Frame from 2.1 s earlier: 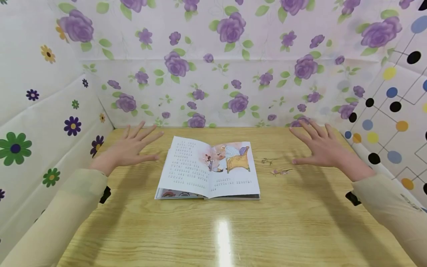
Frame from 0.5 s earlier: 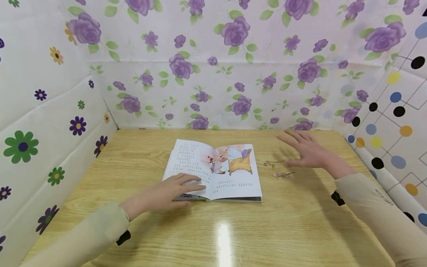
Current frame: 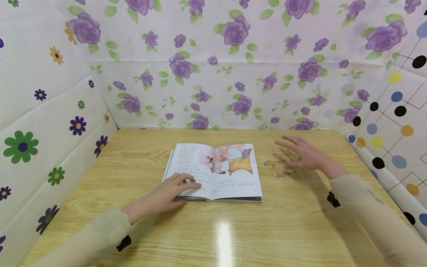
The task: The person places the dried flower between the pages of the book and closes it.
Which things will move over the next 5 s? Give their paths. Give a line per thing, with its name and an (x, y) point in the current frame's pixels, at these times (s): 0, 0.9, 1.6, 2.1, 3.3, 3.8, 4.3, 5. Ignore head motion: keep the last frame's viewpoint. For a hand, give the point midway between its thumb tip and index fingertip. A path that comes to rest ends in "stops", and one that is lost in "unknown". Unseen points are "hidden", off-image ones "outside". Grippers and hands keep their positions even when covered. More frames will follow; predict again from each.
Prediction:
yellowish dried flower sprig: (271, 164) (271, 164) (271, 164) (271, 163) (276, 168) (277, 167) (275, 167) (273, 146)
left hand: (193, 192) (188, 191) (187, 194) (187, 194) (186, 194) (173, 196) (168, 196) (167, 196)
right hand: (276, 154) (278, 160) (278, 160) (280, 159) (280, 160) (280, 160) (280, 160) (279, 137)

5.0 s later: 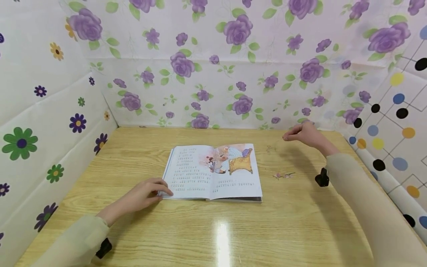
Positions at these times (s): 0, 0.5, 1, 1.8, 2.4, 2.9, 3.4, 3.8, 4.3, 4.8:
yellowish dried flower sprig: (274, 146) (251, 143) (236, 150) (223, 157) (217, 163) stops
right hand: (279, 138) (256, 134) (239, 142) (227, 147) (221, 154) (221, 157) (221, 157) (221, 157) (223, 150) (234, 142)

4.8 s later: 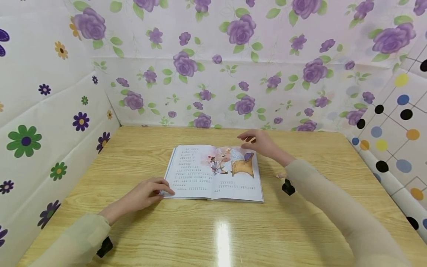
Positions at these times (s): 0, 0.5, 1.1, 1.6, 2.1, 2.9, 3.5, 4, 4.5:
right hand: (237, 142) (250, 142) (255, 157) (253, 157) (245, 146) (210, 134) (182, 141) (172, 150) (173, 157)

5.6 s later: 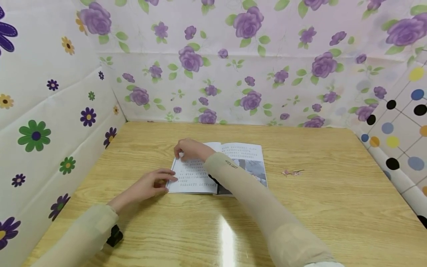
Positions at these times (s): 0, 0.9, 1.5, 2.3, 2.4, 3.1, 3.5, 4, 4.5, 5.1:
right hand: (179, 159) (180, 154) (216, 142) (268, 145) (273, 146) (297, 165) (297, 168) stops

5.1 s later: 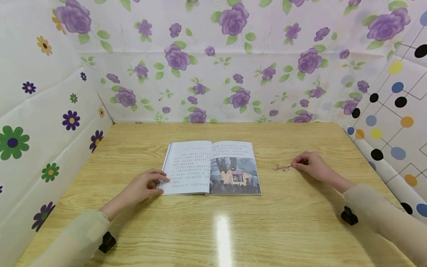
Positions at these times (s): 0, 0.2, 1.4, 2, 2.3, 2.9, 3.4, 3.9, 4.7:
pink dried flower sprig: (283, 168) (283, 168) (254, 140) (232, 143) (226, 147) (222, 155) (221, 159) stops
right hand: (288, 164) (288, 164) (261, 137) (238, 139) (232, 143) (228, 150) (226, 154) stops

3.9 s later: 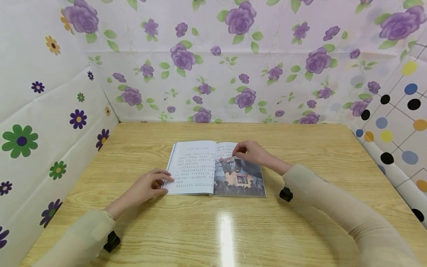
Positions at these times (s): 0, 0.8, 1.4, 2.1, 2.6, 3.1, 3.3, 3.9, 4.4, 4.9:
right hand: (231, 155) (232, 158) (229, 158) (228, 159) (228, 159) (227, 159) (228, 160) (238, 157) (249, 163) (258, 173)

